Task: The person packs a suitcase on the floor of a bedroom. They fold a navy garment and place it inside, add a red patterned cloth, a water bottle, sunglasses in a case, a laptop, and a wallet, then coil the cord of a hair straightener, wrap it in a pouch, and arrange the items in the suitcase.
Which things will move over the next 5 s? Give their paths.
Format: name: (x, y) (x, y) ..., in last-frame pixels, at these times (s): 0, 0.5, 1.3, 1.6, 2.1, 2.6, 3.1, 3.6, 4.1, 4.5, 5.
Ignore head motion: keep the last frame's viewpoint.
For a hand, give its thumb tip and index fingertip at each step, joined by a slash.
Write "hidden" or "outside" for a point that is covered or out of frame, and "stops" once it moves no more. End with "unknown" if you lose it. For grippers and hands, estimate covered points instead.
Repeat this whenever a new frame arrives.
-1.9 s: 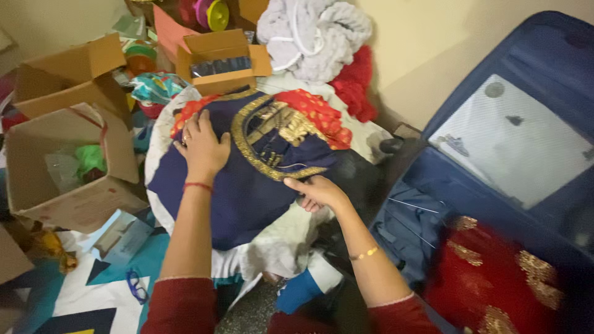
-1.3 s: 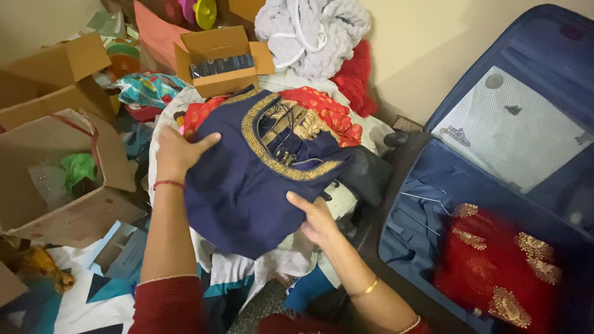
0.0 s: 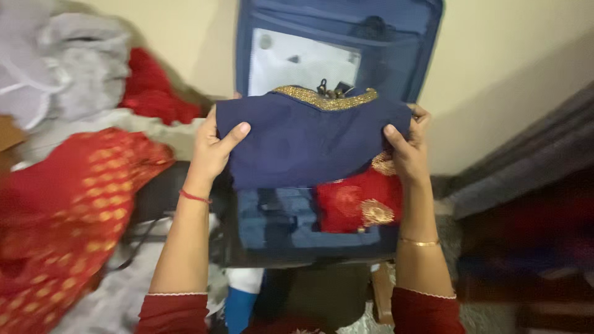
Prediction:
navy blouse with gold trim: (311, 137) (367, 181) (361, 163) (359, 195) (351, 202) (361, 187) (360, 187) (330, 180) stops
red cloth with gold dots: (70, 213) (70, 213) (70, 213) (70, 213) (70, 213) (70, 213) (70, 213) (70, 213) (70, 213) outside outside
left hand: (246, 126)/(242, 104) (327, 175)/(316, 155) (360, 199)/(367, 190) (372, 229)/(384, 229) (322, 205)/(317, 203) (334, 193)/(326, 176) (330, 199)/(324, 179) (243, 161)/(226, 138) outside outside (107, 266)/(94, 244)
right hand: (386, 131)/(393, 112) (394, 173)/(409, 148) (376, 169)/(386, 157) (377, 189)/(380, 180) (379, 196)/(379, 174) (361, 188)/(368, 162) (339, 194)/(352, 172) (230, 174)/(231, 142) (22, 261)/outside (86, 184)/(85, 184) (67, 218)/(51, 191)

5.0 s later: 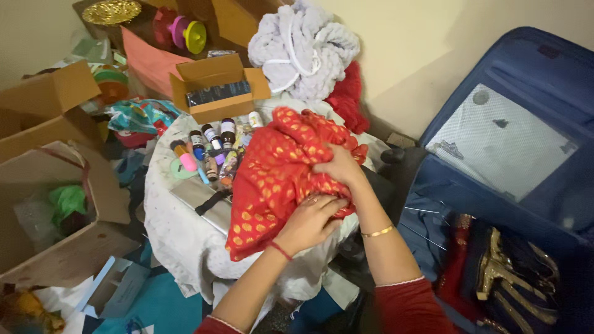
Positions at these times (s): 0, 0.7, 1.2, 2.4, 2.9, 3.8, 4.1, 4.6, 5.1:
red cloth with gold dots: (288, 176) (446, 189) (501, 227) (448, 255) (427, 235) (567, 239) (480, 271) (492, 288) (486, 290)
left hand: (341, 219)/(345, 200) (399, 173)/(418, 206) (465, 194)/(473, 184) (422, 219)/(420, 205) (427, 227)/(421, 212) (537, 241)/(552, 242) (460, 250)/(456, 242) outside/(520, 314) (512, 295)/(500, 288)
right hand: (314, 169)/(314, 146) (555, 207)/(569, 195) outside (571, 282)/(577, 267) (460, 245)/(465, 226) outside (505, 259)/(494, 251) (518, 299)/(560, 297) (499, 300)/(517, 293)

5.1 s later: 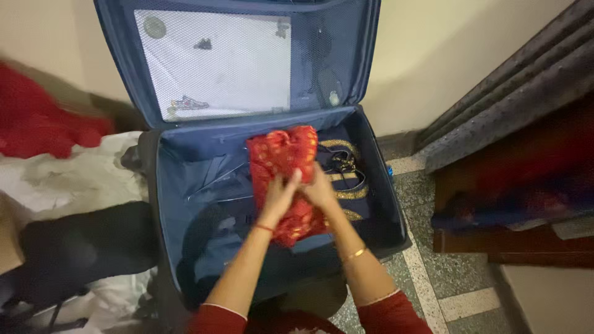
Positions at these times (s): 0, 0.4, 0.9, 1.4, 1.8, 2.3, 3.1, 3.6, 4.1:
red cloth with gold dots: (288, 181) (257, 199) (317, 183) (343, 171) (337, 172) (319, 163) stops
folded black garment: (88, 246) (88, 246) (88, 246) (88, 246) (88, 246) (88, 246) (88, 246) (88, 221) (112, 197)
left hand: (298, 175)/(293, 172) (244, 184)/(240, 176) (272, 157)/(285, 156) (311, 170)/(297, 146) (314, 184)/(304, 154) (266, 178)/(258, 151) outside outside outside
right hand: (295, 185)/(305, 164) (278, 190)/(277, 182) (350, 178)/(357, 147) (320, 167)/(333, 137) (305, 168)/(310, 144) (265, 153)/(266, 130) outside (50, 256)/(54, 200) (54, 239)/(49, 196)

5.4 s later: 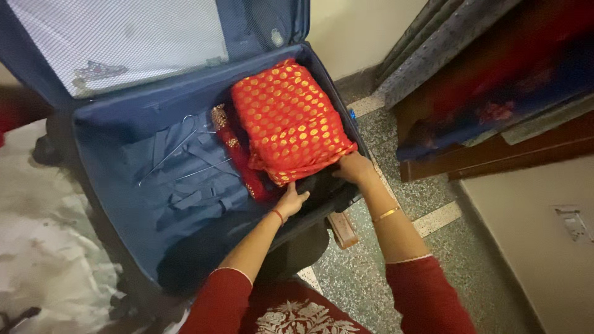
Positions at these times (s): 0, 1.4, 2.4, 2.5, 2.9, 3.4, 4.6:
black water bottle with steel cap: outside outside outside outside outside (118, 208) (161, 117)
left hand: (308, 192)/(292, 175) outside outside outside outside (150, 225)/(110, 173) (143, 142)/(128, 124)
right hand: (335, 176)/(339, 163) outside outside outside outside (82, 153)/(71, 132) (152, 130)/(159, 95)

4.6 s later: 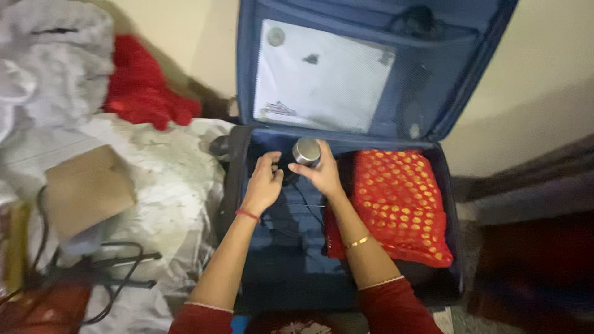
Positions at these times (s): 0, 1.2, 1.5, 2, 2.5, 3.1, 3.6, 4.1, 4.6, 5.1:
red cloth with gold dots: (399, 204) (376, 203) (371, 204) (373, 204) (404, 193) stops
black water bottle with steel cap: (304, 162) (461, 166) (424, 162) (427, 162) (441, 150) stops
tan wallet: (88, 190) (88, 190) (88, 190) (88, 190) (88, 190) (88, 190) (108, 173) (206, 169) (439, 197) (510, 209)
left hand: (278, 172)/(277, 155) (345, 193)/(342, 190) (343, 193)/(336, 187) (353, 193)/(343, 187) (350, 181)/(340, 164) (116, 218)/(96, 194) (73, 221)/(54, 208) (178, 186)/(168, 162) (416, 190)/(408, 165) (448, 234)/(451, 204)
right hand: (292, 168)/(309, 145) (452, 160)/(491, 149) (419, 165)/(445, 148) (429, 174)/(445, 159) (363, 173)/(385, 155) (134, 194)/(137, 164) (121, 180)/(123, 174) (239, 200)/(233, 173) (466, 226)/(459, 202) (511, 227)/(522, 221)

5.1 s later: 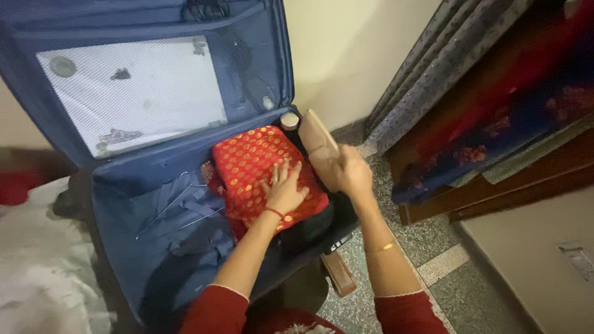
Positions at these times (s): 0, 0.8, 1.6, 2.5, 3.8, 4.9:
tan wallet: (320, 148) (300, 152) (269, 187) stops
translucent sunglasses case: outside outside outside outside (43, 266) (142, 233)
left hand: (305, 192)/(296, 164) (294, 203)/(293, 172) (78, 238)/(49, 204) outside outside (74, 288)/(76, 238)
right hand: (334, 162)/(339, 152) (307, 170)/(309, 162) (87, 235)/(65, 221) outside outside (88, 255)/(82, 234)

